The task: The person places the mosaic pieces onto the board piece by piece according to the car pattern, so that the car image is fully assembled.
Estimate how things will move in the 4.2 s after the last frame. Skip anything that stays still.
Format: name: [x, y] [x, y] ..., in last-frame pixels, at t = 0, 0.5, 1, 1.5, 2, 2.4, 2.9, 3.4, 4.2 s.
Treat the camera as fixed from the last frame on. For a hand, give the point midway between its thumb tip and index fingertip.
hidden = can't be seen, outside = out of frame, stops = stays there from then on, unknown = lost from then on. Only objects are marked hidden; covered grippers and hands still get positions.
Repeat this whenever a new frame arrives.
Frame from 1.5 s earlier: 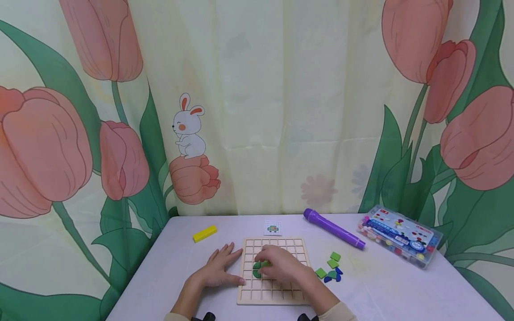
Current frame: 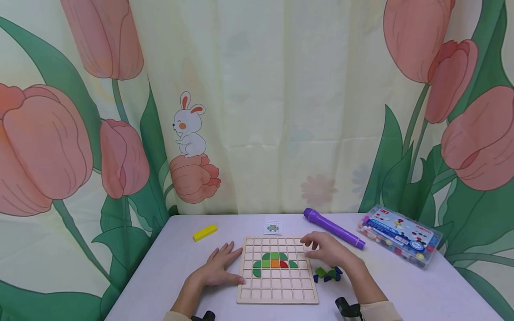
light green square tile: [320, 272] [320, 272] [319, 270] [319, 269] [319, 268] [318, 267] [314, 262] [306, 254] [284, 253]
right hand: [305, 251] [317, 267] [321, 274] [322, 273] [322, 270] [321, 268] [317, 261] [307, 253] [287, 251]

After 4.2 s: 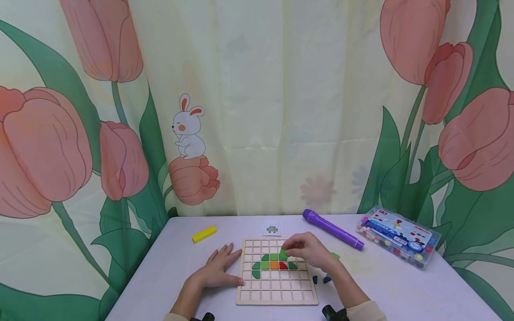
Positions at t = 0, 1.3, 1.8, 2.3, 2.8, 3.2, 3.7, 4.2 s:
light green square tile: [284, 254] [264, 264] [265, 270] stops
right hand: [286, 252] [267, 263] [267, 270] [267, 274] stops

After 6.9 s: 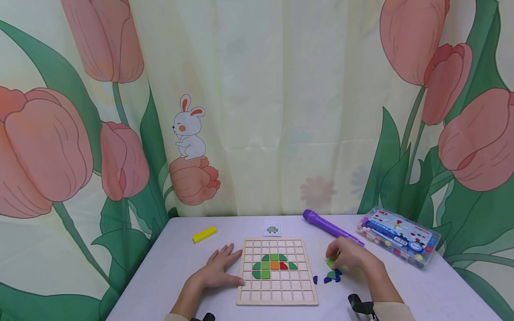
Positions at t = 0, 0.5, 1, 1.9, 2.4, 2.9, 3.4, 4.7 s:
light green square tile: [331, 264] [331, 264] [327, 264] [318, 262] [306, 254] [294, 255] [287, 258] [277, 272]
right hand: [333, 264] [332, 267] [329, 268] [319, 261] [307, 253] [297, 255] [289, 259] [278, 276]

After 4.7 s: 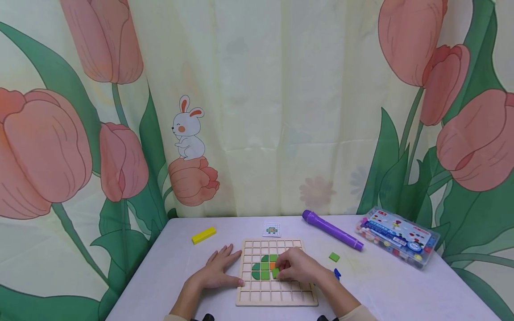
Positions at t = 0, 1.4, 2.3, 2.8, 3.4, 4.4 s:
right hand: [278, 277] [276, 279] [283, 264] [293, 256] [311, 250] [333, 255]

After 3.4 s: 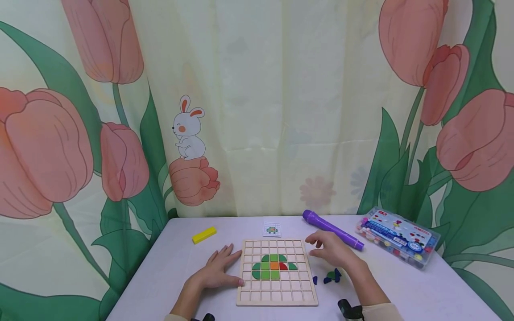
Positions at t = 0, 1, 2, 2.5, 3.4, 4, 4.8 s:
light green square tile: hidden [333, 254] [333, 256] [331, 255] [307, 243] [299, 245] [287, 256]
right hand: [311, 250] [333, 255] [335, 260] [334, 257] [310, 243] [302, 247] [291, 259]

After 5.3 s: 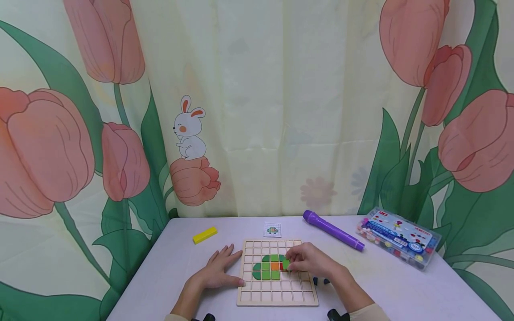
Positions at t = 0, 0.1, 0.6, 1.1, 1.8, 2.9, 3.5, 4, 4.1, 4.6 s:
light green square tile: [286, 264] [286, 267] [286, 274] stops
right hand: [289, 267] [289, 270] [288, 277] [287, 278] [287, 279] [292, 269] [309, 256] [326, 269] [329, 271] [334, 277]

